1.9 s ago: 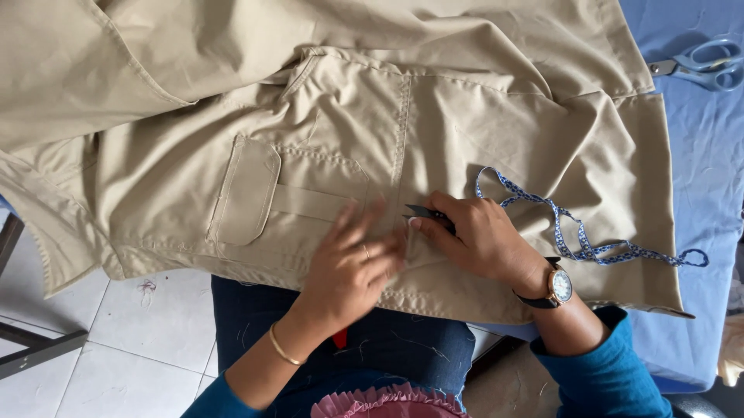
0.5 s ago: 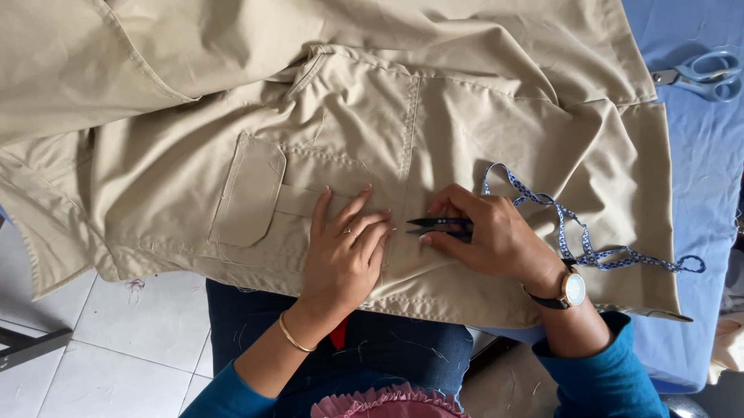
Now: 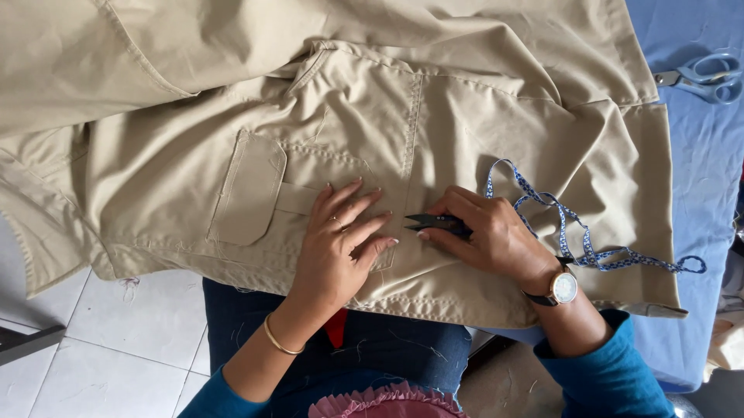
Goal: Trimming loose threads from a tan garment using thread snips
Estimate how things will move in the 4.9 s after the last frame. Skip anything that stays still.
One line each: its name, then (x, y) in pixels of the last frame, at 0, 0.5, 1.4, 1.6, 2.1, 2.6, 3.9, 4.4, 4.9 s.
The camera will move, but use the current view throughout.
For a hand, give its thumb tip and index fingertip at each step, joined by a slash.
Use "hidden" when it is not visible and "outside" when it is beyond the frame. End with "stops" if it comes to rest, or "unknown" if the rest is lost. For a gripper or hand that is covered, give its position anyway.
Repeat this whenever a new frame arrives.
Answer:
black thread snips with blue patterned lanyard: (439, 223) (425, 224) (419, 245) (445, 302) (449, 282) (460, 287) (428, 229) stops
left hand: (396, 237)/(388, 215) (401, 233)/(396, 231) (268, 274)/(285, 291) (199, 286)/(189, 282) (158, 298)/(142, 295) (162, 301)/(154, 301) (364, 264)/(352, 222) stops
right hand: (424, 233)/(432, 215) (419, 230)/(432, 225) (409, 255)/(404, 221) (432, 318)/(424, 306) (427, 301)/(410, 287) (449, 331)/(453, 304) (411, 239)/(422, 223) stops

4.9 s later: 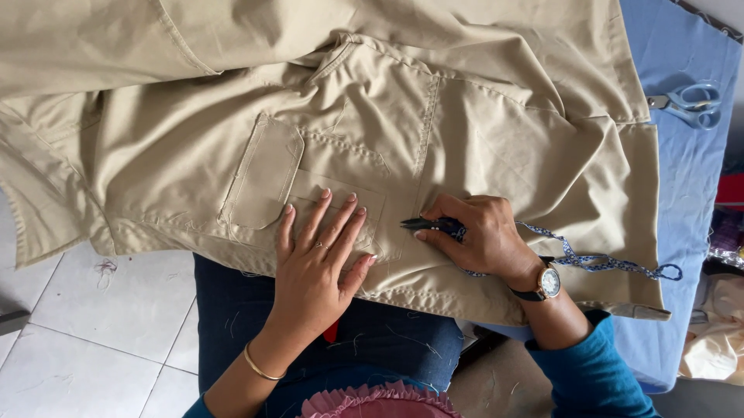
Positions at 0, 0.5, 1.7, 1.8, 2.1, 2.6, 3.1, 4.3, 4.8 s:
black thread snips with blue patterned lanyard: (435, 225) (435, 224) (438, 224) (438, 224) (435, 230) (469, 216) (484, 186) (479, 190) (473, 197)
left hand: (374, 255)/(365, 212) (373, 256)/(365, 213) (374, 255)/(367, 213) (373, 256)/(366, 214) (373, 255)/(366, 213) (428, 319)/(406, 288) (379, 409)/(404, 409) (412, 257)/(392, 224) (410, 301)/(420, 260)
right hand: (417, 233)/(429, 218) (418, 232)/(429, 218) (421, 232)/(432, 221) (423, 233)/(434, 220) (420, 237)/(428, 226) (455, 238)/(454, 222) (476, 196)/(476, 187) (461, 198)/(468, 187) (452, 206)/(459, 191)

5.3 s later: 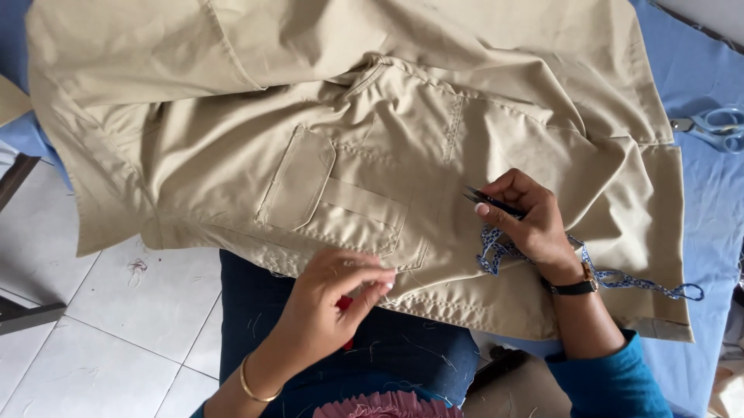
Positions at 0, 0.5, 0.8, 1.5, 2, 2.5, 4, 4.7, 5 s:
black thread snips with blue patterned lanyard: (494, 203) (495, 203) (498, 202) (432, 163) (354, 147) (353, 150) (364, 131) (358, 136) (328, 141)
left hand: (389, 292)/(391, 274) (373, 146)/(366, 135) (350, 117)/(349, 120) (309, 103)/(313, 104) (316, 106)/(318, 106) (323, 112)/(325, 112) (297, 130)/(296, 135) (295, 130)/(294, 137) (295, 129)/(289, 134)
right hand: (477, 208)/(486, 197) (478, 207)/(484, 193) (481, 207)/(485, 192) (405, 172)/(421, 154) (341, 154)/(359, 142) (339, 155)/(355, 145) (353, 137)/(369, 127) (344, 143)/(362, 132) (319, 152)/(334, 136)

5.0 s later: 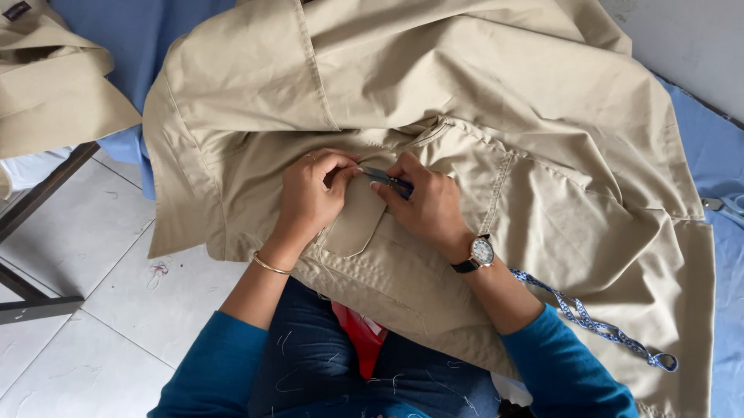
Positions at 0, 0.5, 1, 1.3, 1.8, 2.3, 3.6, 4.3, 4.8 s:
black thread snips with blue patterned lanyard: (388, 180) (388, 183) (401, 178) (392, 178) (389, 178) (396, 180) (400, 168) (388, 180) (381, 187)
left hand: (361, 167)/(356, 171) (357, 165)/(353, 171) (229, 209)/(255, 240) (209, 295)/(191, 285) (232, 305)/(221, 290) (223, 288)/(215, 280) (369, 196)/(356, 172) (366, 186)/(360, 183) (361, 182)/(359, 187)

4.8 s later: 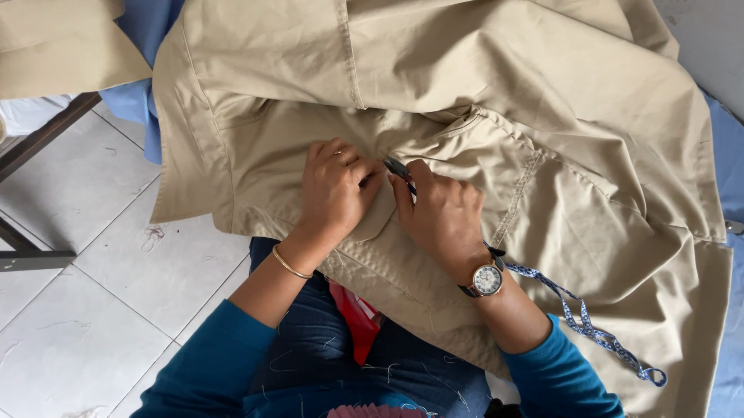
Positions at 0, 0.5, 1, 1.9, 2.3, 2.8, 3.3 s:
black thread snips with blue patterned lanyard: (402, 173) (405, 171) (402, 172) (412, 159) (412, 160) (410, 159) (430, 145)
right hand: (396, 178)/(413, 178) (398, 178)/(414, 172) (400, 181)/(416, 177) (404, 164)/(414, 156) (404, 163)/(413, 159) (403, 164)/(414, 162) (418, 148)/(420, 156)

